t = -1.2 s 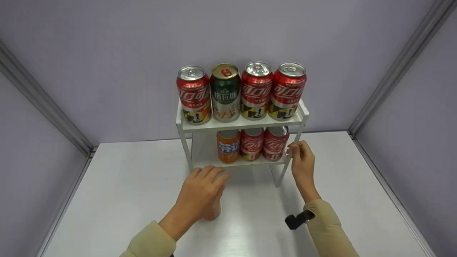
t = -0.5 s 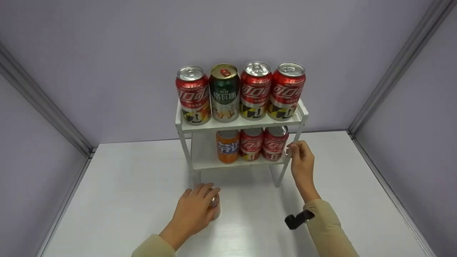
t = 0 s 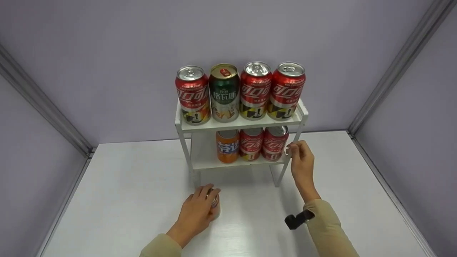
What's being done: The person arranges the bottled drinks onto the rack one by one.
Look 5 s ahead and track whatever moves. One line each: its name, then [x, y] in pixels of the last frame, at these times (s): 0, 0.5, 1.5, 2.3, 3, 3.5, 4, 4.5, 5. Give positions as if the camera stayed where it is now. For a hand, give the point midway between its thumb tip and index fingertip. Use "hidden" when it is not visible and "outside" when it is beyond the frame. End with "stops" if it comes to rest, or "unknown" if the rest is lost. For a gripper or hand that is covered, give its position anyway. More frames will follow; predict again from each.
orange soda can: [212, 205] [212, 206] [212, 208] [213, 182] [210, 161] [210, 155] [210, 156] stops
left hand: [218, 199] [217, 200] [217, 207] [217, 179] [214, 157] [212, 152] [208, 146] [209, 142] [211, 142]

